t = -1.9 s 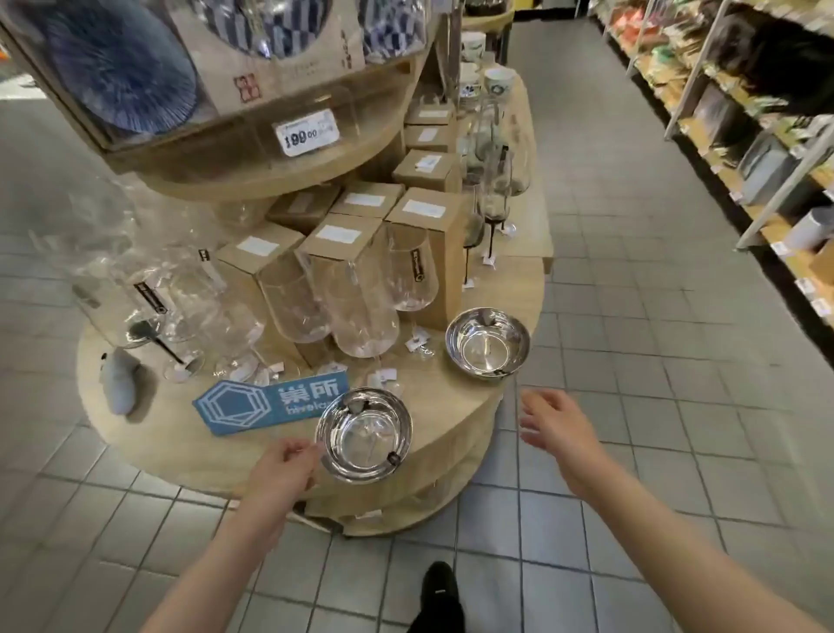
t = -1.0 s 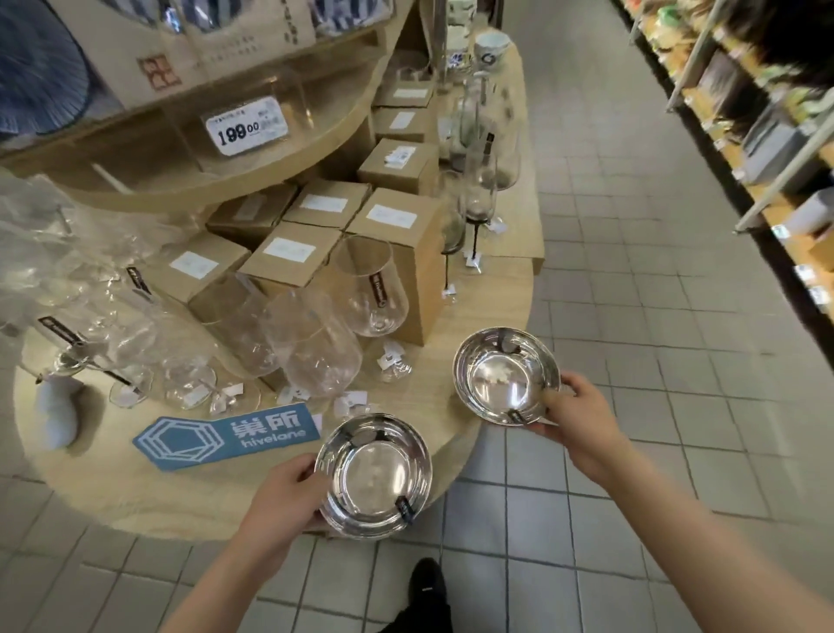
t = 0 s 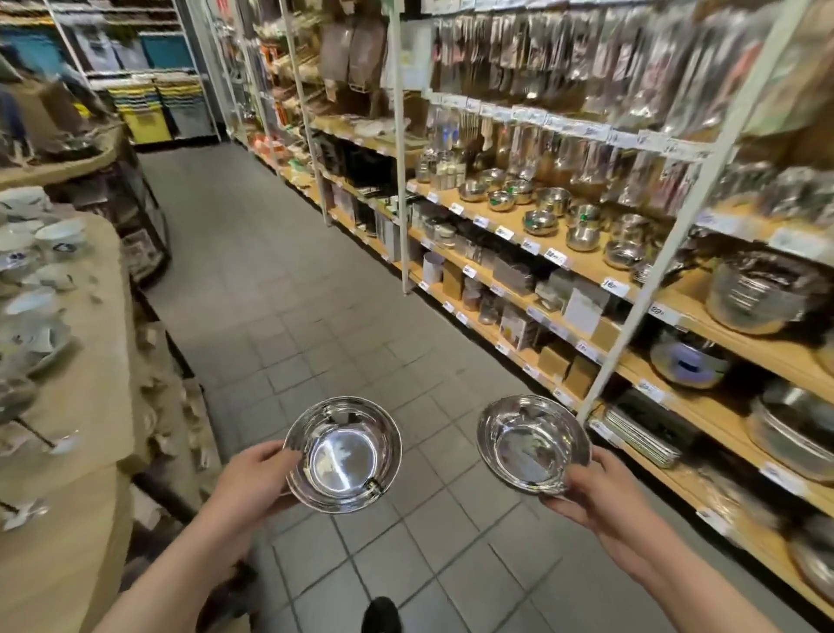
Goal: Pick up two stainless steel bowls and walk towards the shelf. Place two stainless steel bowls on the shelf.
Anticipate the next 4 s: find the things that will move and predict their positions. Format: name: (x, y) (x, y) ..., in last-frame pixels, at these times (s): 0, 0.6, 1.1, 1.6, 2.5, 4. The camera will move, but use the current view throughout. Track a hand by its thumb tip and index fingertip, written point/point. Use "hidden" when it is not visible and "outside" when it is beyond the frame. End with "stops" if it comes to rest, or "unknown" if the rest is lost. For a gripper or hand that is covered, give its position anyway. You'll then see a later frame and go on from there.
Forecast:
wide polished steel bowl: (343, 454) (382, 283) (424, 222) (438, 200) (505, 213) hidden
wide polished steel bowl: (533, 444) (493, 275) (510, 217) (501, 193) (529, 191) (510, 201)
left hand: (296, 460)/(313, 460) (357, 278)/(363, 277) (407, 216)/(412, 212) (425, 192)/(428, 191) (496, 203)/(498, 206) (481, 200)/(482, 199)
right hand: (548, 476)/(554, 448) (505, 302)/(514, 294) (518, 237)/(528, 233) (504, 212)/(510, 209) (530, 207)/(537, 203) (513, 210)/(515, 215)

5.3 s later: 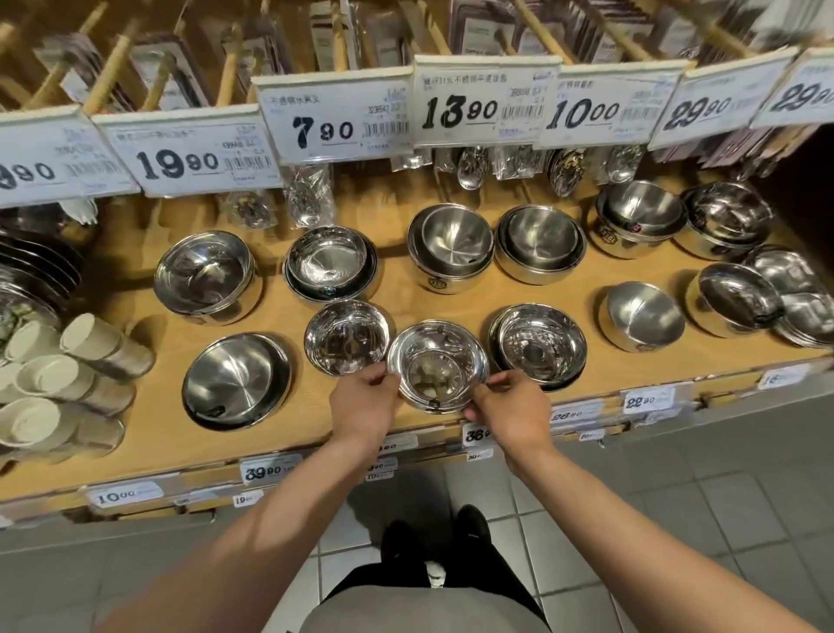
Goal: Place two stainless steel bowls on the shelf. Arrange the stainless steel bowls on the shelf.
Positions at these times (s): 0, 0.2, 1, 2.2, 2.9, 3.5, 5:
wide polished steel bowl: (205, 273) (205, 273) (205, 273) (205, 273) (206, 281) (258, 268) (440, 356)
left hand: (394, 373)/(404, 367) (395, 375)/(403, 368) (397, 376)/(398, 359) (181, 304)/(170, 309) (191, 304)/(181, 309) (228, 287)/(211, 268) (387, 369)/(392, 373)
right hand: (478, 386)/(482, 385) (476, 383)/(483, 383) (473, 383)/(481, 386) (454, 304)/(444, 308) (449, 316)/(437, 311) (465, 318)/(456, 314) (485, 366)/(477, 338)

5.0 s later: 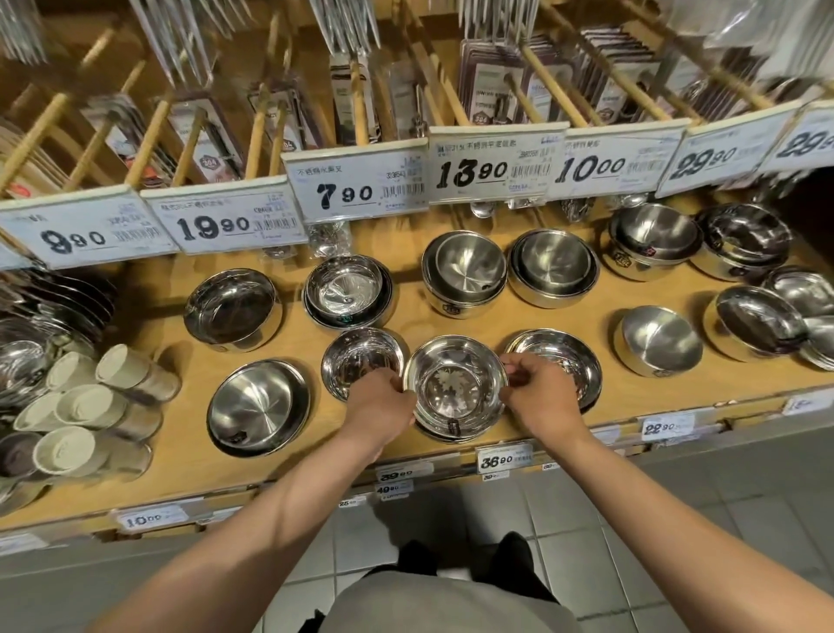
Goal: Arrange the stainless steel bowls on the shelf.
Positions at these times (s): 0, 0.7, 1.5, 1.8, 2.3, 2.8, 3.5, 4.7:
small brushed steel bowl: (659, 341) (659, 341) (659, 341) (659, 341) (659, 341) (659, 341) (659, 341) (636, 359)
small polished steel bowl: (756, 322) (756, 322) (756, 322) (756, 322) (756, 322) (756, 322) (756, 322) (738, 318)
left hand: (403, 396)/(408, 400) (402, 389)/(403, 377) (411, 396)/(404, 380) (408, 396)/(408, 383) (404, 395)/(404, 396) (423, 371)/(417, 362) (638, 352)/(633, 345) (636, 373)/(628, 367)
right hand: (499, 393)/(491, 365) (497, 397)/(492, 359) (502, 392)/(488, 369) (501, 391)/(491, 373) (503, 388)/(489, 376) (581, 390)/(579, 373) (794, 367)/(775, 359) (751, 343)/(750, 337)

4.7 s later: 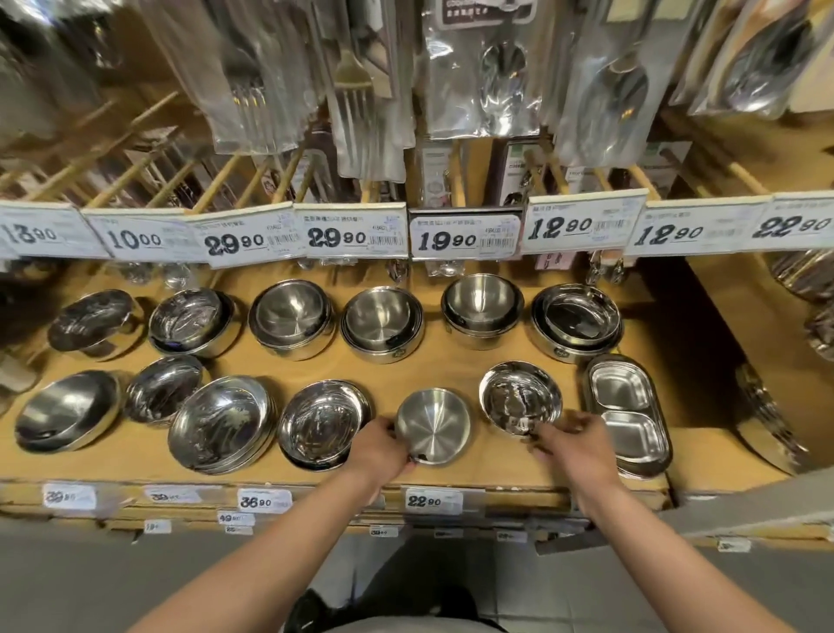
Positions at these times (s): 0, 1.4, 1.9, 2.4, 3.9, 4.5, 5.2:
small brushed steel bowl: (380, 316) (385, 329) (381, 318) (355, 336) (417, 392) (422, 388) (428, 393)
small brushed steel bowl: (482, 300) (480, 326) (493, 314) (437, 378) (424, 427) stops
left hand: (407, 438)/(409, 431) (367, 324)/(357, 325) (363, 317)/(346, 313) (327, 351)/(315, 343) (383, 384)/(385, 380) (382, 369)/(391, 382) (417, 374)/(411, 387)
right hand: (533, 427)/(548, 421) (490, 302)/(509, 292) (520, 297)/(527, 308) (467, 374)/(463, 375) (447, 386)/(444, 391) (444, 390)/(446, 395) (434, 404)/(450, 408)

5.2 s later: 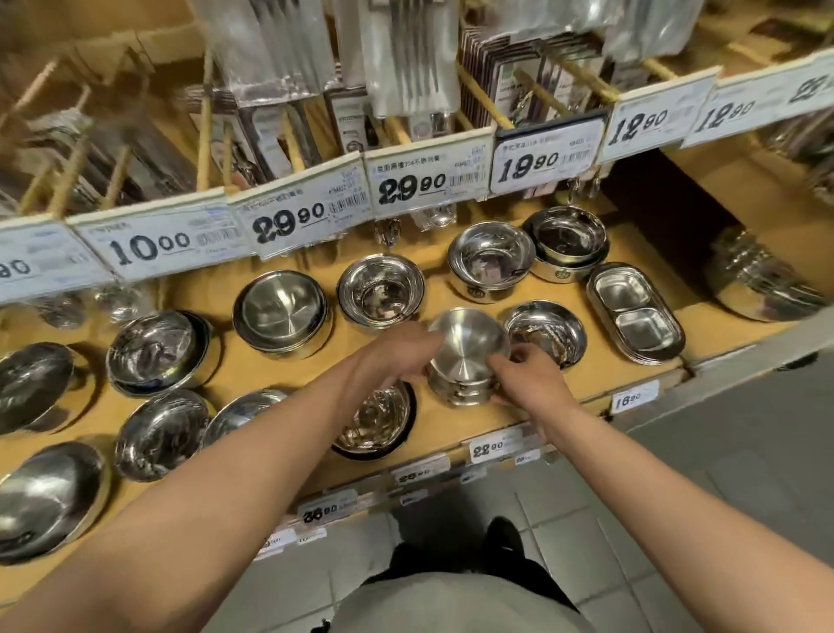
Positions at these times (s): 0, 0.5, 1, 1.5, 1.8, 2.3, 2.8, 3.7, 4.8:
small brushed steel bowl: (280, 308) (280, 308) (280, 308) (280, 308) (280, 308) (280, 308) (280, 308) (282, 313) (417, 298)
left hand: (455, 331)/(444, 347) (445, 351)/(436, 352) (436, 336)/(438, 339) (433, 331)/(442, 344) (423, 347)/(428, 357) (422, 351)/(426, 366) (362, 359)/(374, 364) (262, 317)/(260, 321) (379, 322)/(378, 311)
right hand: (482, 353)/(490, 354) (489, 338)/(493, 349) (491, 349)/(495, 348) (489, 344)/(495, 348) (497, 325)/(499, 333) (499, 343)/(496, 349) (512, 305)/(512, 316) (397, 256)/(398, 257) (445, 275)/(437, 278)

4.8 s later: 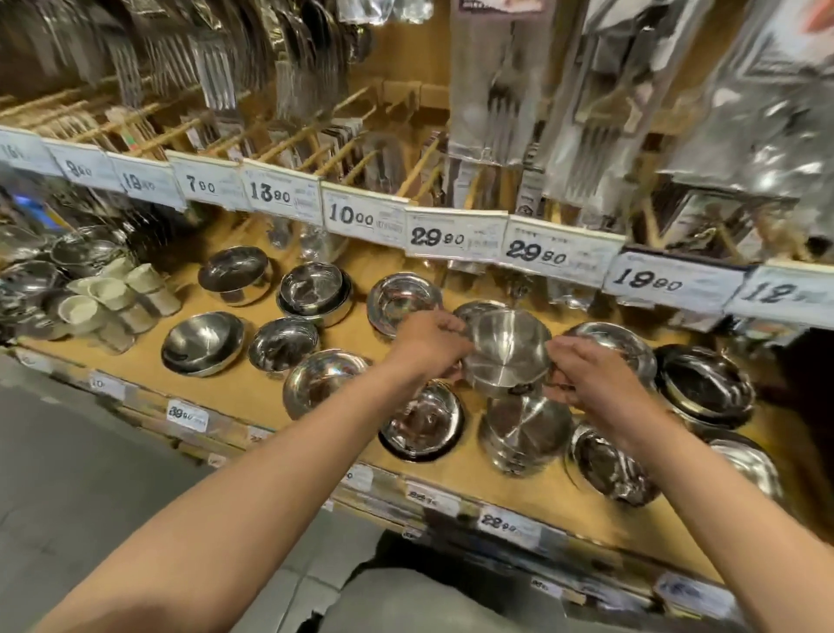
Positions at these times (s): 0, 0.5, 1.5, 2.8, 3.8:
small brushed steel bowl: (507, 350) (536, 391) (537, 402) (540, 406) (420, 378)
left hand: (466, 350)/(470, 341) (492, 373)/(502, 378) (506, 373)/(496, 395) (505, 372)/(503, 393) (150, 364)/(150, 357)
right hand: (541, 344)/(534, 344) (566, 389)/(570, 385) (564, 403)/(569, 401) (563, 404)/(566, 405) (303, 346)/(297, 342)

